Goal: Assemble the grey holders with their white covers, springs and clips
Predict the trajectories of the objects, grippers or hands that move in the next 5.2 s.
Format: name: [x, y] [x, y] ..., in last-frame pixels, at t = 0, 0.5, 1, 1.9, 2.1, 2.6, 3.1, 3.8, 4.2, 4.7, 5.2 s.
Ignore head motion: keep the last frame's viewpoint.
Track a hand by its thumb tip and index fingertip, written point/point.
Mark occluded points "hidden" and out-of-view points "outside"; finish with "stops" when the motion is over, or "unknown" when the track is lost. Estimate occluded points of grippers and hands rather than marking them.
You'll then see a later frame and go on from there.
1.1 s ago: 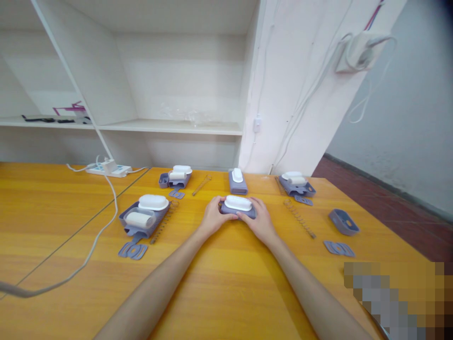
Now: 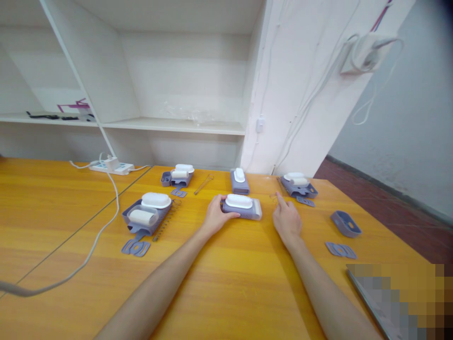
grey holder with white cover: [241, 206] [241, 206] [241, 206] [241, 205] [240, 204] [236, 198] stops
metal coil spring: [280, 201] [277, 200] [284, 202] [309, 202] [287, 199] [272, 204] [269, 205] [265, 209] [270, 206] [267, 205] [262, 208]
flat grey slotted clip: [341, 250] [341, 250] [341, 250] [329, 240] [300, 227] [257, 215] [249, 221] [243, 215] [239, 211] [241, 218] [241, 221]
left hand: [239, 215]/[229, 200] [239, 215]/[229, 200] [239, 214]/[229, 200] [239, 214]/[230, 200] [238, 212]/[228, 198] [247, 220]/[245, 208] [251, 230]/[244, 223] [244, 220]/[242, 219] [241, 212]/[239, 206] [241, 211]/[243, 209] [240, 212]/[244, 209]
right hand: [280, 204]/[279, 193] [274, 202]/[277, 200] [280, 204]/[290, 198] [300, 205]/[310, 200] [276, 203]/[281, 196] [268, 204]/[268, 199] [263, 206]/[275, 196] [261, 208]/[266, 196] [260, 204]/[256, 207] [253, 207]/[257, 206] [246, 212]/[252, 203]

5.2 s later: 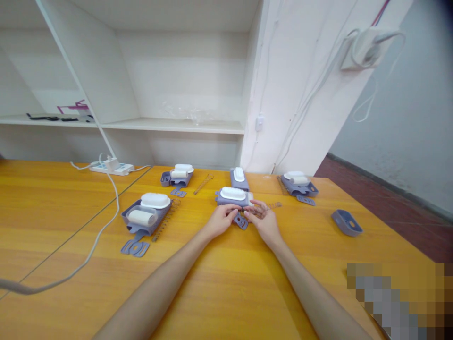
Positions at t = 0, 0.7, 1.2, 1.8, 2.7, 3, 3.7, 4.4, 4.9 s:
right hand: [245, 212]/[251, 202] [244, 214]/[248, 205] [244, 212]/[248, 204] [242, 214]/[246, 205] [241, 213]/[244, 206] [242, 211]/[245, 205] [242, 212]/[246, 205] [240, 215]/[243, 207] [240, 216]/[241, 211]

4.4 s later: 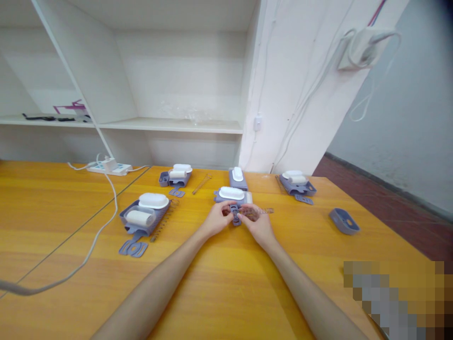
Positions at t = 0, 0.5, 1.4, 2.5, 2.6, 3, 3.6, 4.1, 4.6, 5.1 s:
metal coil spring: [256, 211] [255, 214] [254, 208] [249, 212] [249, 211] [244, 211] [244, 212] [249, 218] [253, 205] [258, 196]
left hand: [238, 215]/[239, 204] [237, 216]/[240, 204] [235, 215]/[239, 203] [237, 214]/[239, 202] [237, 214]/[240, 202] [237, 213]/[239, 201] [239, 215]/[242, 203] [238, 217]/[241, 205] [234, 211]/[236, 201] [246, 222]/[239, 202]

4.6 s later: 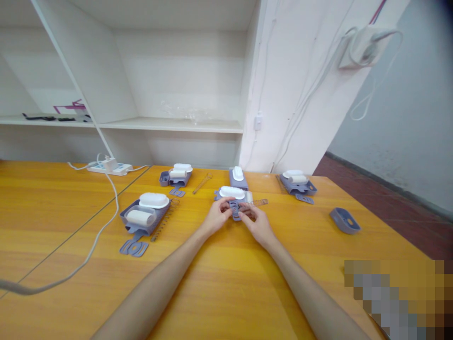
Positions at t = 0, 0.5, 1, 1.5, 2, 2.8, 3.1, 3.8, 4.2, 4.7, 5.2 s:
metal coil spring: [253, 205] [258, 196] [255, 199] [283, 191] [329, 196] [288, 198] [260, 188] [260, 191] [259, 197] [255, 198] [255, 198]
flat grey slotted clip: [235, 210] [237, 208] [235, 205] [278, 177] [340, 182] [276, 190] [246, 178] [273, 178] [276, 184] [266, 184] [263, 185]
grey oval end cap: [345, 220] [345, 220] [345, 220] [345, 220] [347, 224] [294, 221] [248, 229] [245, 219] [242, 215] stops
left hand: [234, 211]/[236, 201] [246, 221]/[239, 201] [241, 216]/[234, 193] [243, 219]/[241, 204] [243, 218]/[243, 206] [243, 218]/[243, 206] [254, 237]/[248, 209] [249, 225]/[246, 214] [248, 224]/[241, 208] [244, 219]/[235, 206] [246, 222]/[239, 208]
right hand: [239, 213]/[238, 205] [244, 206]/[241, 205] [258, 208]/[260, 194] [282, 198]/[285, 191] [320, 198]/[325, 202] [283, 205]/[287, 214] [263, 199]/[262, 208] [249, 197]/[246, 195] [246, 199]/[249, 199] [246, 203]/[248, 203] [246, 204]/[246, 204]

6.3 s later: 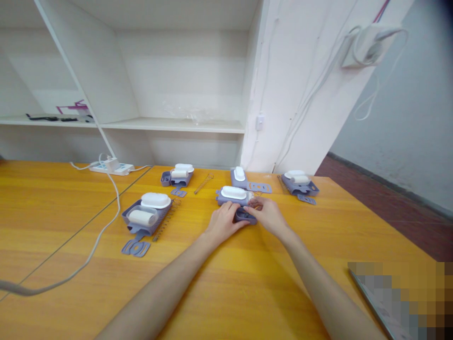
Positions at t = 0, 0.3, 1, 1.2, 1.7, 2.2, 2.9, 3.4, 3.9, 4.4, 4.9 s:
grey holder with white cover: [235, 195] [235, 195] [235, 195] [235, 195] [235, 195] [235, 195] [235, 195] [238, 198] [243, 205] stops
metal coil spring: [254, 200] [254, 200] [251, 205] [250, 205] [248, 200] [251, 198] [235, 195] [229, 191] [218, 181] [232, 188] [223, 187]
flat grey slotted clip: [260, 188] [259, 188] [256, 194] [252, 196] [251, 189] [255, 186] [228, 186] [221, 182] [211, 166] [248, 179] [239, 179]
grey oval end cap: [246, 215] [245, 216] [243, 215] [243, 215] [243, 214] [246, 213] [244, 208] [238, 203] [229, 198] [220, 199] [208, 194]
left hand: [249, 223]/[242, 210] [249, 223]/[242, 210] [249, 222]/[242, 211] [249, 222]/[242, 209] [249, 222]/[241, 210] [248, 220]/[241, 209] [247, 215]/[238, 204] [241, 207]/[232, 200] [231, 199]/[225, 194] [217, 193]/[217, 194] [203, 187]/[203, 188]
right hand: [246, 208]/[247, 206] [246, 209]/[247, 207] [245, 212]/[246, 213] [245, 212]/[246, 214] [243, 208]/[244, 206] [264, 203]/[255, 200] [266, 201]/[257, 198] [256, 204]/[248, 200] [263, 202]/[258, 203] [256, 205]/[255, 198] [257, 205]/[256, 198]

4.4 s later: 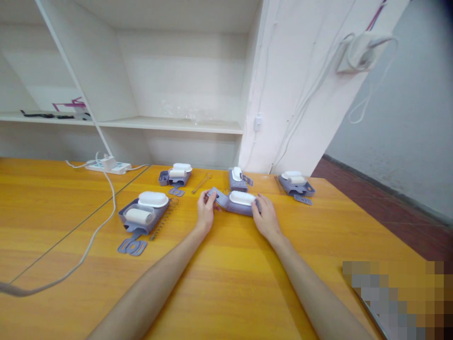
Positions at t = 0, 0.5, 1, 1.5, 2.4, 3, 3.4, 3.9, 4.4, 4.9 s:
grey holder with white cover: [241, 203] [242, 203] [252, 205] [254, 206] [246, 209] [242, 210] stops
metal coil spring: [230, 187] [221, 186] [219, 194] [221, 199] [226, 207] hidden hidden hidden hidden hidden
flat grey slotted clip: [246, 178] [237, 179] [234, 194] [234, 201] hidden hidden hidden hidden hidden hidden
grey oval end cap: [217, 197] [206, 193] [201, 195] [204, 196] [220, 205] stops
left hand: [215, 192]/[215, 193] [201, 186]/[201, 187] [199, 187]/[199, 189] [203, 187]/[204, 187] [219, 199]/[219, 195] [223, 201]/[219, 200] [223, 200]/[219, 201] [223, 201]/[219, 201] [234, 215]/[225, 197] [234, 219]/[227, 192]
right hand: [253, 204]/[252, 197] [254, 204]/[253, 197] [266, 204]/[263, 198] [271, 198]/[265, 199] [261, 200]/[256, 199] [253, 204]/[251, 199] [253, 204]/[251, 199] unknown

